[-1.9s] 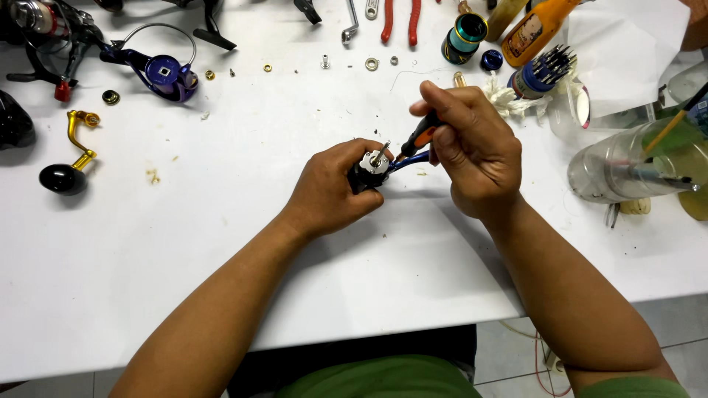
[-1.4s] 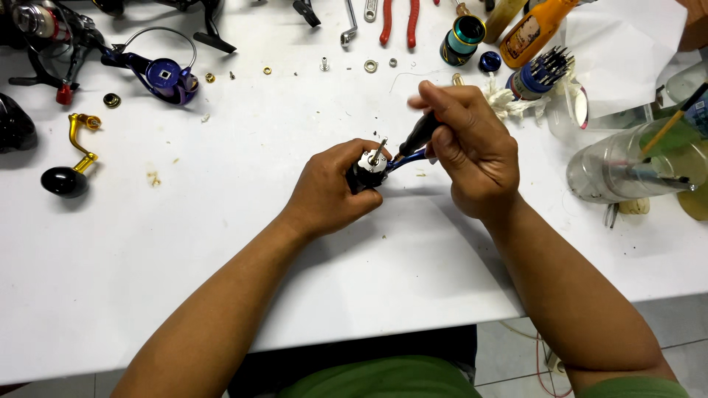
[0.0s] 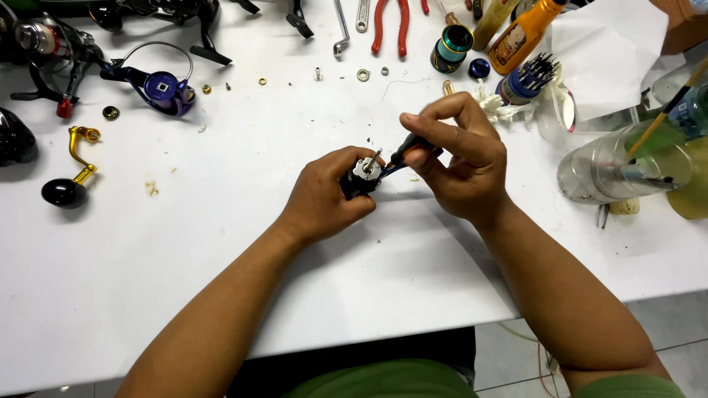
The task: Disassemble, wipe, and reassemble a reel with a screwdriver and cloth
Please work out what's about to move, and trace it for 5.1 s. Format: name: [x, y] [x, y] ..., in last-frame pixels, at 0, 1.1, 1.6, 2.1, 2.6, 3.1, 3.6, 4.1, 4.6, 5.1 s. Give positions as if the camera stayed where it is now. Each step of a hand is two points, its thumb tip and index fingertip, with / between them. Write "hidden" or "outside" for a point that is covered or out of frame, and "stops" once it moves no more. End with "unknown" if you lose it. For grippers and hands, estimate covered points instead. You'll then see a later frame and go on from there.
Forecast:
black and orange screwdriver: [407, 149] [406, 150] [401, 157] [397, 169] [398, 167] [399, 161] [397, 159] [397, 161] [399, 162] [397, 154]
right hand: [410, 154]/[408, 111] [412, 151]/[408, 113] [404, 163]/[401, 133] [397, 178]/[393, 155] [393, 180]/[394, 150] [403, 172]/[390, 138] [404, 165]/[386, 135] [392, 173]/[390, 141] [389, 179]/[389, 143] [400, 159]/[389, 124]

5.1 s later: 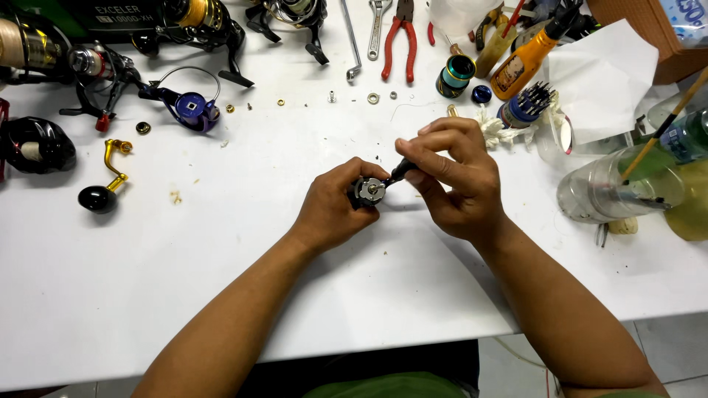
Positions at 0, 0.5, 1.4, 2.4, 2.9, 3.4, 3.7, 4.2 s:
right hand: [406, 174]/[397, 142] [401, 184]/[399, 151] [405, 177]/[396, 149] [402, 175]/[402, 144] [406, 167]/[404, 136] [406, 164]/[402, 135] [403, 169]/[404, 142] [402, 167]/[413, 131]

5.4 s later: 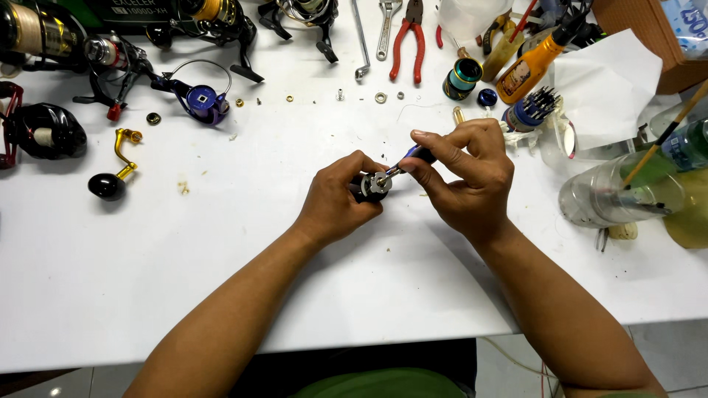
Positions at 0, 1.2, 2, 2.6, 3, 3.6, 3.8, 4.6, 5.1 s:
blue spinning reel body: [372, 186] [365, 155] [362, 153] [370, 164] [369, 172] [369, 166] stops
black and orange screwdriver: [418, 157] [510, 130] [427, 140] [413, 150] [411, 149] [410, 148] [412, 146] [410, 150] [413, 143]
small white cloth: [515, 138] [515, 138] [515, 138] [515, 138] [515, 138] [515, 138] [515, 138] [515, 138] [489, 134]
left hand: [369, 201]/[378, 176] [375, 176]/[368, 142] [376, 168]/[361, 138] [380, 178]/[372, 148] [367, 174]/[378, 150] [384, 183]/[376, 145] [386, 186]/[374, 139] [383, 183]/[370, 129] [383, 183]/[363, 123]
right hand: [405, 161]/[414, 132] [530, 104]/[508, 90] [408, 151]/[410, 127] [408, 158]/[399, 140] [410, 156]/[402, 140] [409, 155]/[403, 138] [412, 153]/[402, 137] [413, 156]/[399, 144] [484, 141]/[482, 124]

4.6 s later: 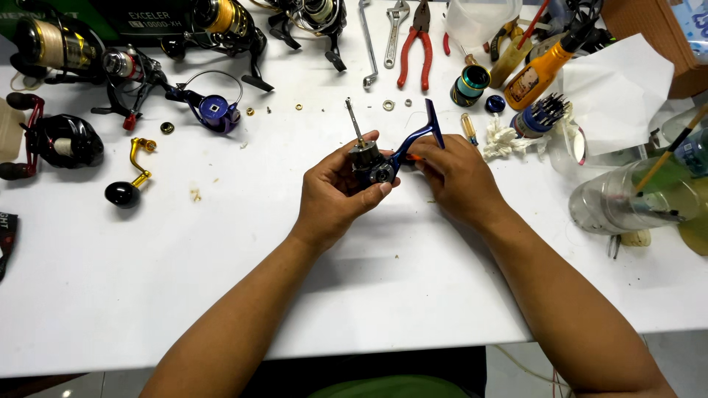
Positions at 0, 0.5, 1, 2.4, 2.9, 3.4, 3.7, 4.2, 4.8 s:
blue spinning reel body: [377, 168] [378, 168] [379, 166] [384, 173] [383, 170] [389, 178] [395, 188] [397, 188] [404, 188]
small white cloth: [503, 138] [496, 140] [510, 144] [520, 118] [543, 109] [440, 145] [415, 167] [436, 164] [461, 153]
left hand: [391, 189]/[377, 136] [391, 189]/[371, 131] [388, 184]/[374, 138] [391, 197]/[380, 137] [393, 189]/[378, 136] [401, 198]/[385, 146] [408, 206]/[393, 154] [407, 203]/[393, 160] [414, 206]/[401, 161]
right hand: [420, 162]/[406, 150] [491, 146]/[489, 129] [554, 92]/[523, 124] [562, 92]/[514, 90] [564, 88]/[541, 99] [442, 147]/[440, 122] [417, 169]/[421, 156] [442, 159]/[443, 143] [465, 141]/[470, 128]

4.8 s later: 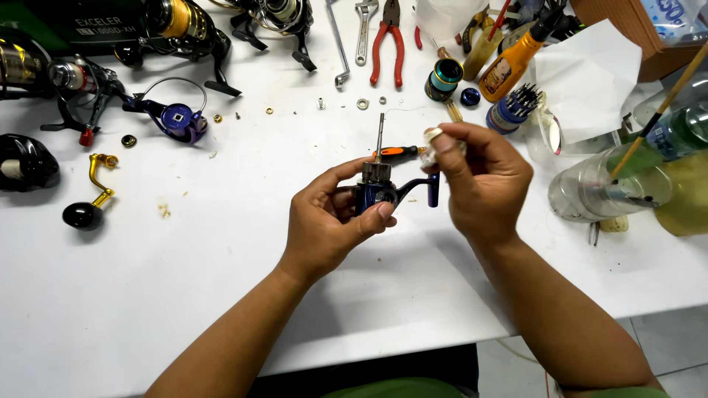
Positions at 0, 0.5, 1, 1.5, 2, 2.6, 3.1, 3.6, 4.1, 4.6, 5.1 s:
blue spinning reel body: [379, 191] [372, 191] [361, 177] [356, 181] [348, 168] [338, 163] [336, 164] [340, 158] [320, 149] [340, 170] [344, 161]
small white cloth: [435, 153] [450, 129] [466, 104] hidden hidden hidden hidden [468, 138] stops
left hand: [390, 211]/[376, 164] [388, 207]/[370, 161] [371, 198]/[356, 143] [357, 194]/[355, 155] [359, 188]/[343, 148] [343, 175]/[338, 139] [325, 173]/[341, 137] [337, 174]/[330, 132] [337, 168]/[310, 142] [346, 177]/[335, 160] [347, 175]/[322, 137]
right hand: [439, 141]/[443, 126] [384, 183]/[378, 176] [471, 104]/[473, 93] [477, 122]/[470, 111] [481, 122]/[469, 104] [475, 122]/[463, 112] [469, 127]/[455, 115] [460, 112]/[456, 99] [405, 163]/[394, 141] [416, 149]/[411, 137] [415, 154]/[408, 138]

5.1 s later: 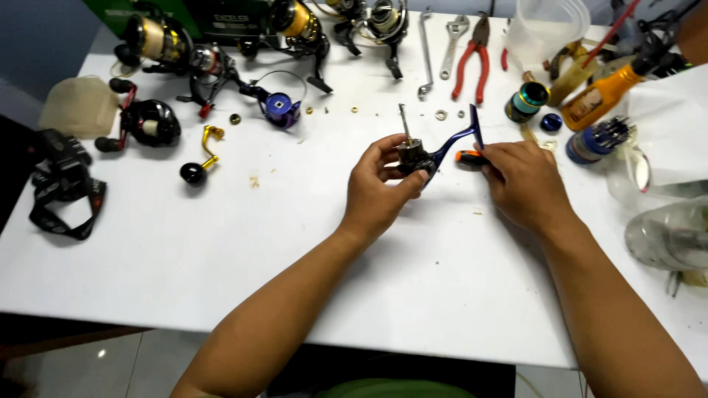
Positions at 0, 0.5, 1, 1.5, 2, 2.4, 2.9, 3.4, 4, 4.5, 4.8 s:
blue spinning reel body: [420, 163] [429, 166] [446, 177] [431, 174] [434, 180] [451, 157] [456, 156] [451, 161] [437, 174] stops
gold reel handle with black knob: [207, 154] [207, 154] [207, 154] [207, 154] [207, 154] [211, 129] [213, 129] [294, 157] [382, 167] [382, 178] [387, 181]
left hand: [422, 175]/[403, 138] [433, 181]/[419, 143] [442, 180]/[434, 138] [421, 171]/[440, 143] [417, 168]/[433, 133] [219, 128]/[211, 115] [208, 144]/[206, 119] [292, 141]/[294, 111] [374, 173]/[386, 171] [372, 187]/[381, 139] [379, 177]/[395, 145]
right hand: [485, 169]/[480, 152] [477, 162]/[483, 129] [475, 164]/[498, 127] [438, 200]/[454, 160] [505, 165]/[457, 191] [531, 154]/[492, 189] [535, 151]/[499, 186] [511, 165]/[472, 191] [531, 153]/[501, 190] [544, 159]/[510, 197] [539, 166]/[501, 200]

